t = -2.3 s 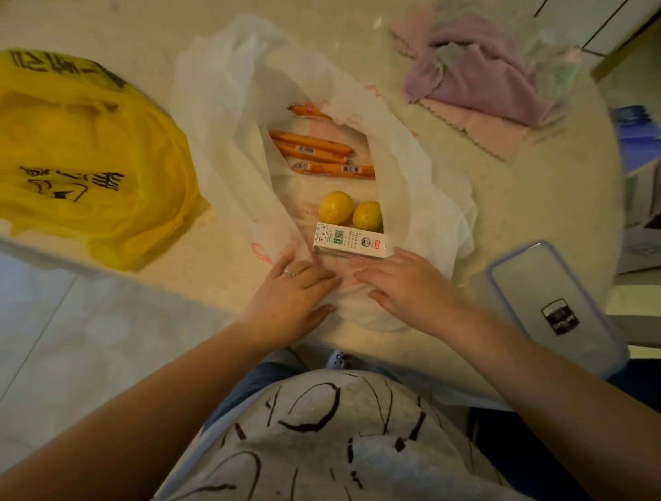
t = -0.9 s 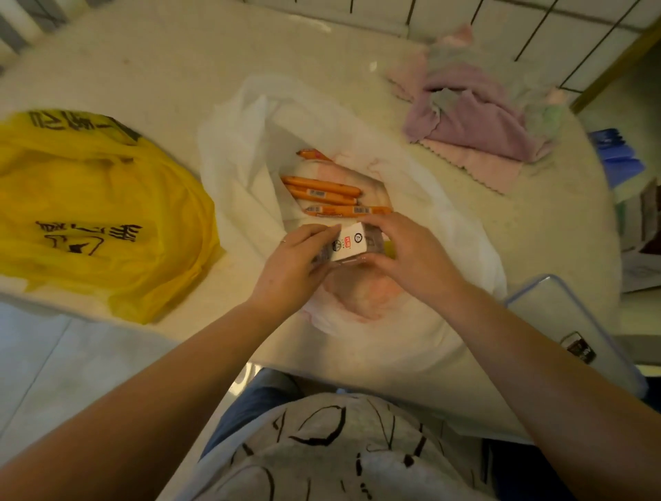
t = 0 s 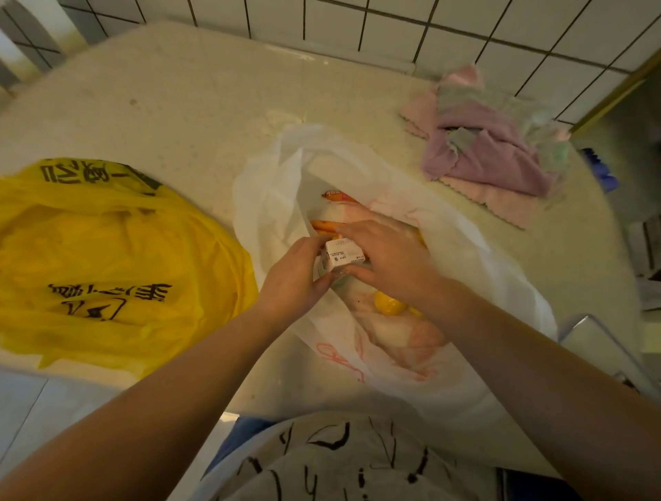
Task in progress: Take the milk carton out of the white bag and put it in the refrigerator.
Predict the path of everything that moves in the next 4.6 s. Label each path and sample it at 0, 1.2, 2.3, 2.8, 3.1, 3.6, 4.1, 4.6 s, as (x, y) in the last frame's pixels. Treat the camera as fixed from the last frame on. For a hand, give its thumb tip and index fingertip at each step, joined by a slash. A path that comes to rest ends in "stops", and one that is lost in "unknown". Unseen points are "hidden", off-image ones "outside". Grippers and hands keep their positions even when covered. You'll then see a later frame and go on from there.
small white milk carton: hidden hidden (404, 206) (382, 185) (381, 188) (396, 202) (376, 249) (371, 264)
white plastic bag: (387, 274) (393, 254) (392, 266) (391, 260) stops
left hand: (340, 269)/(333, 233) (438, 227)/(461, 194) (376, 183)/(382, 167) (370, 155)/(382, 152) (350, 185)/(370, 177) (351, 187)/(362, 171) (333, 255)/(337, 231) (331, 277)/(343, 229)
right hand: (341, 264)/(333, 224) (462, 233)/(460, 220) (426, 181)/(408, 167) (387, 209)/(385, 175) (378, 196)/(385, 173) (399, 210)/(408, 183) (369, 260)/(393, 235) (362, 287)/(369, 227)

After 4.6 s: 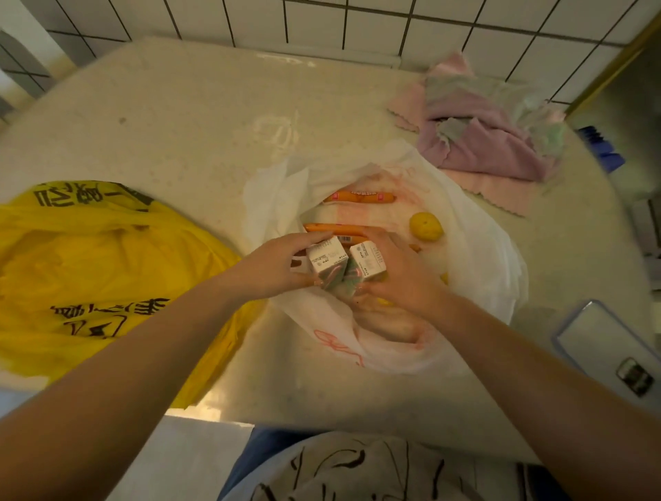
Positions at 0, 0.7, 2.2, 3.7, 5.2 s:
small white milk carton: (327, 260) (316, 244) hidden hidden outside
small white milk carton: (365, 264) (362, 249) hidden outside outside
left hand: (323, 280)/(333, 231) (327, 256)/(314, 214) unknown
right hand: (357, 288)/(360, 227) (350, 267)/(360, 216) unknown

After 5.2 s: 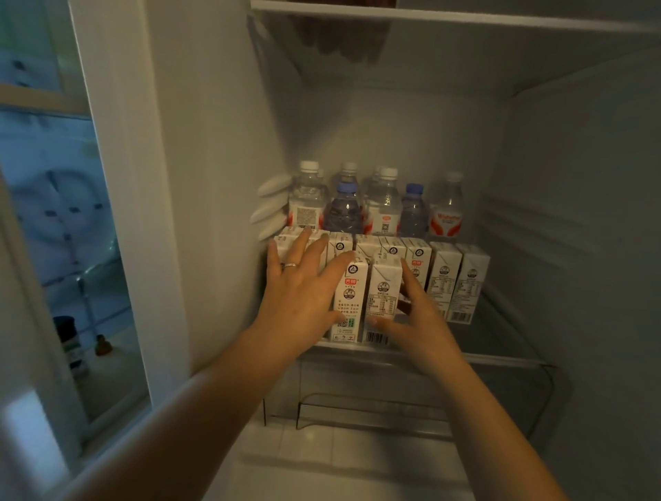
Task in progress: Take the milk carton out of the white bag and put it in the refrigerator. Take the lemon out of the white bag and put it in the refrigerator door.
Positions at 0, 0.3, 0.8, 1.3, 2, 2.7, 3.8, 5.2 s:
small white milk carton: (350, 297) (344, 297) (335, 287) (334, 286) (346, 275) stops
small white milk carton: (383, 301) (377, 299) (369, 289) (368, 288) (352, 304) stops
left hand: (346, 311)/(350, 242) (341, 309)/(344, 239) (322, 316)/(326, 249) (323, 315)/(325, 245) outside/(347, 433) unknown
right hand: (366, 320)/(395, 257) (362, 319)/(383, 257) (357, 315)/(376, 252) (351, 312)/(376, 248) outside/(429, 422) unknown

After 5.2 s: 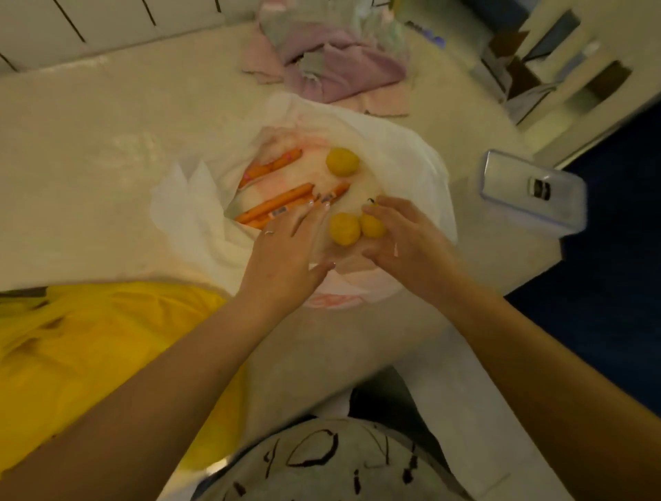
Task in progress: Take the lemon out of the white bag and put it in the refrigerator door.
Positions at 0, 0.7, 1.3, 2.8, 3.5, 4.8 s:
yellow lemon: (344, 229) (350, 229) (312, 215) hidden hidden hidden
yellow lemon: (373, 224) (374, 223) (358, 205) hidden hidden hidden
left hand: (336, 257)/(319, 204) (357, 240)/(335, 207) (330, 222)/(291, 196) unknown
right hand: (363, 251)/(365, 207) (378, 236)/(352, 211) (361, 224)/(335, 193) unknown

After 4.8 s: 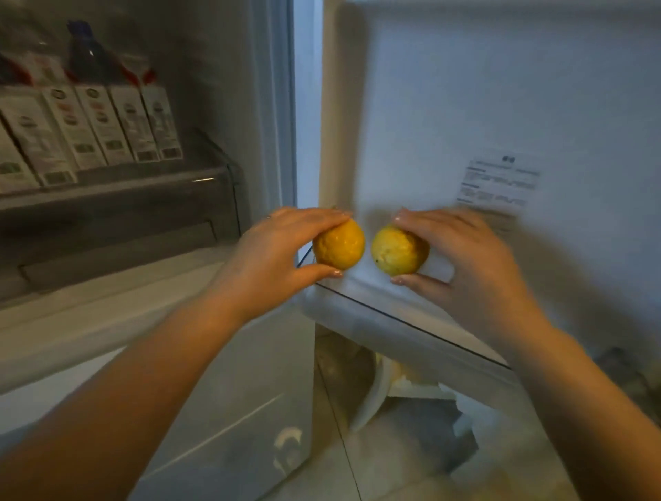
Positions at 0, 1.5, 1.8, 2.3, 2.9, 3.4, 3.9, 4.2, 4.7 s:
yellow lemon: (339, 244) (357, 299) (357, 299) (357, 299) hidden hidden hidden hidden hidden
yellow lemon: (400, 249) (459, 365) stops
left hand: (343, 276)/(347, 210) (363, 266)/(365, 222) (357, 344)/(352, 278) outside outside outside outside outside outside
right hand: (391, 281)/(393, 219) (387, 290)/(382, 239) (401, 333)/(405, 267) outside outside outside outside outside outside

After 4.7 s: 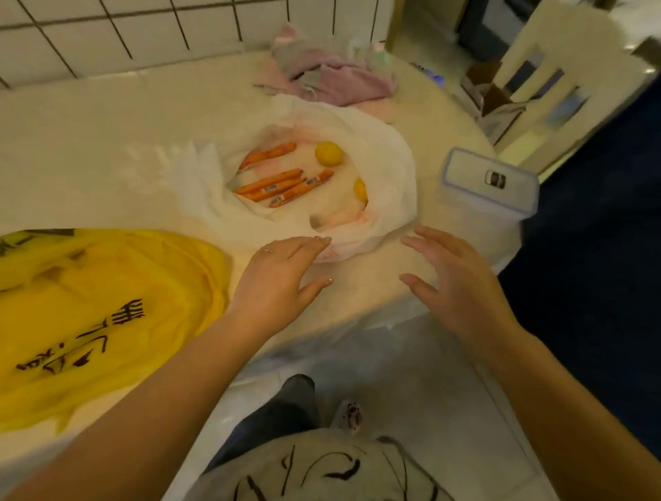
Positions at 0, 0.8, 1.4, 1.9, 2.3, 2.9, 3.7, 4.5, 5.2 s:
yellow lemon with stem: (362, 189) (362, 188) (363, 187) (356, 175) (322, 125) (141, 319) hidden hidden hidden
yellow lemon: (328, 154) (328, 154) (330, 155) (327, 153) (278, 137) (50, 447) hidden hidden hidden
left hand: (328, 278)/(323, 240) (331, 157)/(325, 143) (327, 166)/(328, 143) (324, 166)/(323, 143) (280, 155)/(268, 122) (102, 440)/outside unknown
right hand: (404, 279)/(405, 240) (345, 183)/(328, 159) (363, 195)/(351, 178) (352, 184)/(345, 166) (317, 144)/(309, 116) (165, 351)/(87, 311) unknown

